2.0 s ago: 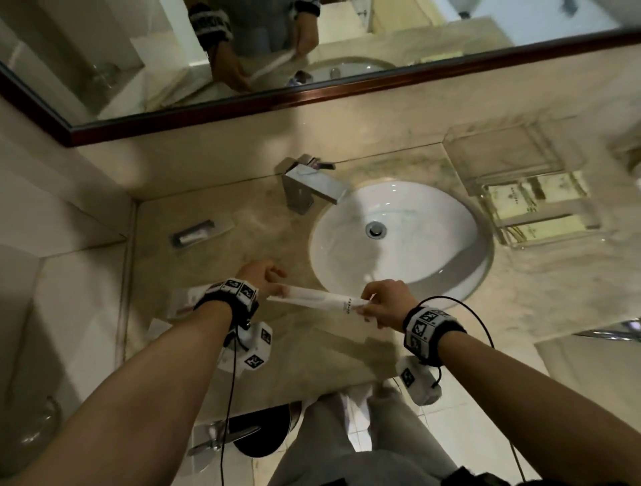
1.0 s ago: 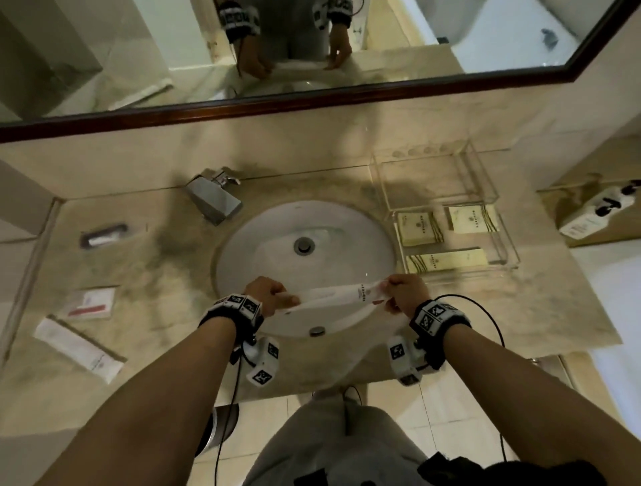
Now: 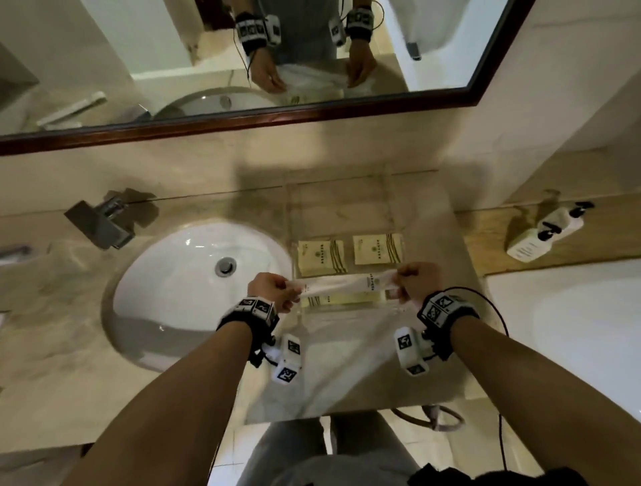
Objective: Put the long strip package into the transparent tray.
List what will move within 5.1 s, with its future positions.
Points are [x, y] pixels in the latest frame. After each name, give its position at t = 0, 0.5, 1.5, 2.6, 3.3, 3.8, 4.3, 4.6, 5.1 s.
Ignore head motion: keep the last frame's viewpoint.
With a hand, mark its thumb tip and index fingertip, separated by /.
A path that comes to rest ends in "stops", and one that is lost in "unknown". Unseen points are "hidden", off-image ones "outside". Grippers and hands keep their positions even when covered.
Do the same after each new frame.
long white strip package: [347, 284] [349, 277] [359, 275] stops
long white strip package: outside outside outside outside outside [12, 374] [85, 350] [150, 344] [195, 326]
left hand: [300, 288]/[294, 295] [302, 275]/[296, 278] [169, 308]/[166, 320] outside outside outside [14, 346]/[19, 349] [73, 345]/[77, 345] [127, 325]/[128, 328]
right hand: [397, 281]/[397, 279] [398, 267]/[400, 272] [235, 287]/[237, 291] [49, 337]/[53, 341] outside outside [82, 382]/[91, 374] [164, 360]/[170, 358] [228, 333]/[237, 330]

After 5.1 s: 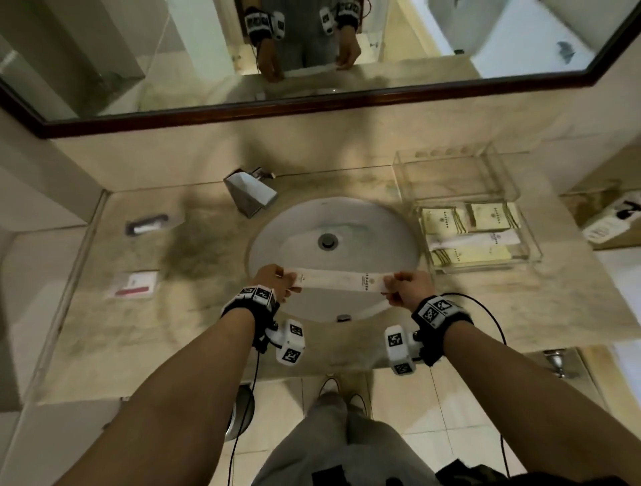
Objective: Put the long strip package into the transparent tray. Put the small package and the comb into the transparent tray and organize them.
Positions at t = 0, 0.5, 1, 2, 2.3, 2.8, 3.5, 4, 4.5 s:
long white strip package: [340, 281] [399, 254] [479, 239] [464, 237] stops
small white package with red stripe: [135, 286] [135, 286] [135, 286] [135, 286] [135, 286] [135, 286] [134, 282] [141, 291] [203, 262]
left hand: [293, 274]/[289, 279] [357, 250]/[352, 254] [439, 238]/[431, 243] [412, 228]/[407, 231] [317, 240]/[318, 244] [189, 281]/[191, 285] [122, 307]/[121, 313] [128, 286]/[127, 297] [206, 267]/[207, 271]
right hand: [387, 281]/[389, 280] [449, 249]/[450, 255] [528, 228]/[527, 237] [453, 211]/[457, 214] [349, 232]/[351, 237] [233, 267]/[233, 273] [149, 271]/[152, 271] [134, 279]/[147, 273] [214, 262]/[218, 263]

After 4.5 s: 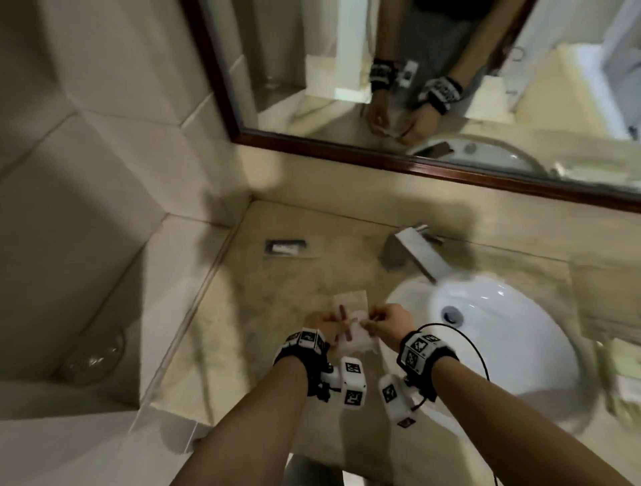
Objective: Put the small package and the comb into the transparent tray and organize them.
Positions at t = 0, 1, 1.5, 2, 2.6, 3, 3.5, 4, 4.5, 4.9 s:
small white package with red stripe: [353, 322] outside outside outside stops
left hand: [351, 325]/[350, 329] outside outside outside outside [636, 366]/[638, 379] [451, 350]/[457, 361] [353, 335]/[362, 345] [268, 269]/[260, 272] [267, 234]/[264, 247]
right hand: [361, 322]/[366, 327] outside outside outside outside outside [491, 343]/[491, 350] [396, 324]/[396, 332] [330, 270]/[328, 275] [318, 237]/[319, 242]

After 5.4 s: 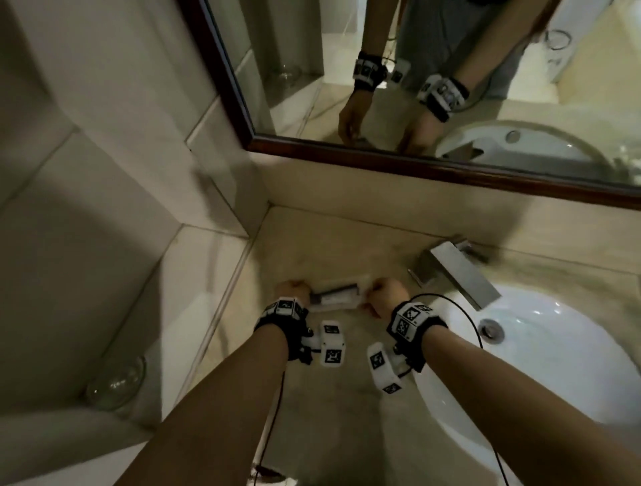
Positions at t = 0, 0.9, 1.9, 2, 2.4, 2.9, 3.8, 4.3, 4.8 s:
black comb in clear wrapper: [339, 295] outside outside outside outside outside hidden hidden hidden
left hand: [307, 289]/[311, 296] outside outside outside outside outside outside outside outside
right hand: [371, 295]/[366, 300] outside outside outside outside outside outside outside outside

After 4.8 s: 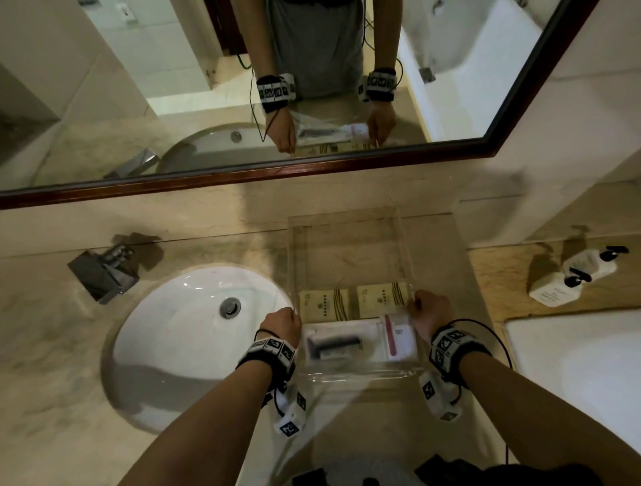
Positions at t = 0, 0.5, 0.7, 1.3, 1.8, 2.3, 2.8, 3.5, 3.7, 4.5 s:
transparent drawer tray: [358, 331] [355, 316] [355, 315] [355, 311] [353, 302] [353, 299] [354, 295] [352, 288] [352, 287] [351, 273]
left hand: [294, 313]/[288, 324] [293, 303]/[290, 313] [294, 303]/[293, 318] [293, 309]/[294, 328] [291, 299]/[292, 315] [292, 297]/[293, 313] [294, 291]/[292, 313] [298, 295]/[304, 305] [293, 303]/[300, 306] [304, 294]/[305, 300]
right hand: [411, 299]/[417, 312] [408, 286]/[414, 303] [406, 286]/[411, 305] [389, 291]/[399, 316] [387, 283]/[399, 302] [387, 289]/[394, 306] [384, 291]/[392, 303] [388, 284]/[405, 304] [387, 284]/[398, 302] [406, 288]/[406, 288]

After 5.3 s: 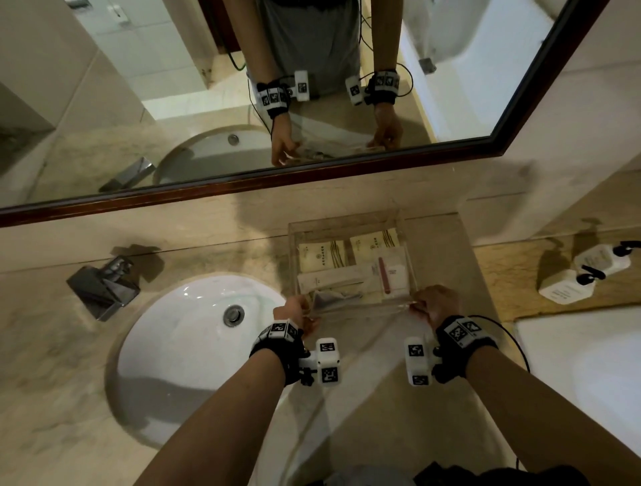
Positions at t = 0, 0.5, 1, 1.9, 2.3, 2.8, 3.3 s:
transparent drawer tray: [353, 273] [356, 291] [356, 289] [352, 268] [350, 256] stops
left hand: [308, 308]/[308, 308] [319, 309]/[313, 321] [320, 299]/[307, 325] [311, 304]/[317, 309] [304, 302]/[297, 303] [299, 294]/[306, 305] [289, 314]/[295, 323]
right hand: [416, 300]/[420, 298] [419, 319]/[429, 318] [411, 302]/[424, 310] [420, 291]/[422, 293] [429, 289]/[434, 294] [426, 283]/[423, 289] [384, 300]/[378, 316]

